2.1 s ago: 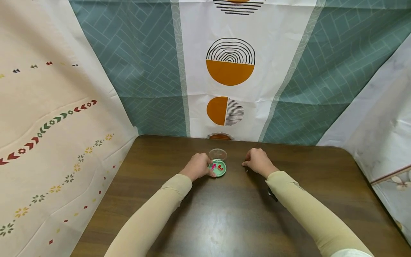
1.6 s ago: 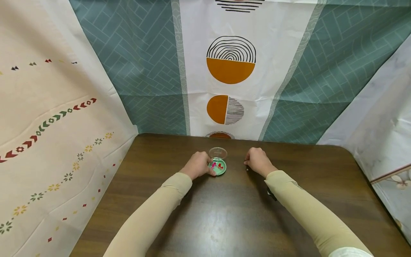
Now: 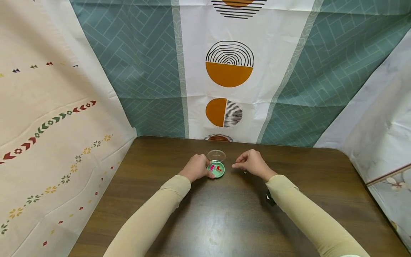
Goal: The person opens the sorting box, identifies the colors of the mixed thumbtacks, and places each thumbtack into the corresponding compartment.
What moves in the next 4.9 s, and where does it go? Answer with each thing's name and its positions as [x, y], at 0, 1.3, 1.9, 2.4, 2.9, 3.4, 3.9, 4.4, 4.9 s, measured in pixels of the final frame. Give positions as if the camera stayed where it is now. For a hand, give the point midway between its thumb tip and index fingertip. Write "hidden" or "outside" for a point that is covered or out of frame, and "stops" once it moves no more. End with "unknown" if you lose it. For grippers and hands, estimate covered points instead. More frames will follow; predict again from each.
small thumbtack: [232, 166] [225, 164] [216, 168] [215, 171] [213, 171] [215, 172] [216, 173] [216, 173] hidden
right hand: [233, 166] [225, 164] [216, 171] [212, 173] [212, 173] [214, 170] [242, 160] [246, 170] [243, 173]

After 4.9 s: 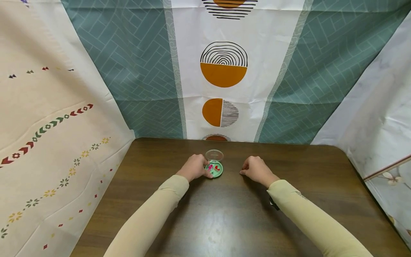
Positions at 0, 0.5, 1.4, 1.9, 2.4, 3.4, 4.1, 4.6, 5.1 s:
small white thumbtack: [242, 172] [242, 171] [239, 167] [232, 163] [226, 162] [218, 162] [214, 167] [215, 169] [214, 171]
right hand: [240, 172] [241, 172] [237, 167] [231, 163] [225, 164] [218, 165] [214, 169] [215, 173] [214, 174]

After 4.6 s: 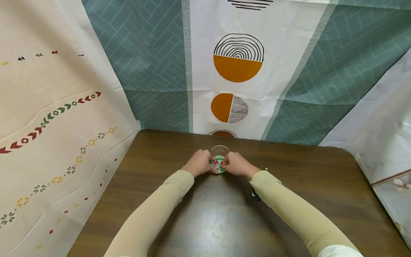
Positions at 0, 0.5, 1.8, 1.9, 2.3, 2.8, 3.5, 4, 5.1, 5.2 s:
small white thumbtack: hidden [259, 169] [261, 170] [261, 170] [260, 168] [255, 158] [247, 157] [232, 160] [222, 166] [222, 166]
right hand: [222, 169] [220, 171] [258, 170] [258, 171] [257, 169] [252, 160] [245, 158] [229, 160] [219, 169] [220, 170]

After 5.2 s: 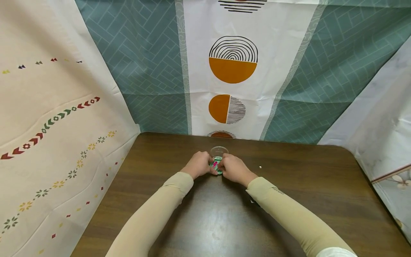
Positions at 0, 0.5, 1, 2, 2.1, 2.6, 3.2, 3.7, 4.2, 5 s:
small white thumbtack: [260, 167] [260, 167] [261, 167] [263, 167] [263, 167] [265, 168] [264, 168] [250, 154] [237, 155] [225, 159]
right hand: [219, 170] [219, 169] [246, 155] [260, 168] [261, 168] [265, 168] [264, 168] [247, 155] [235, 156] [224, 161]

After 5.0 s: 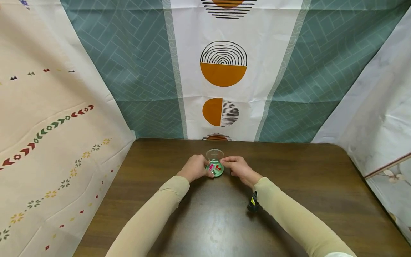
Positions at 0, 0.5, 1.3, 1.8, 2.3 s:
right hand: [219, 163] [215, 168] [215, 167] [224, 151] [218, 153]

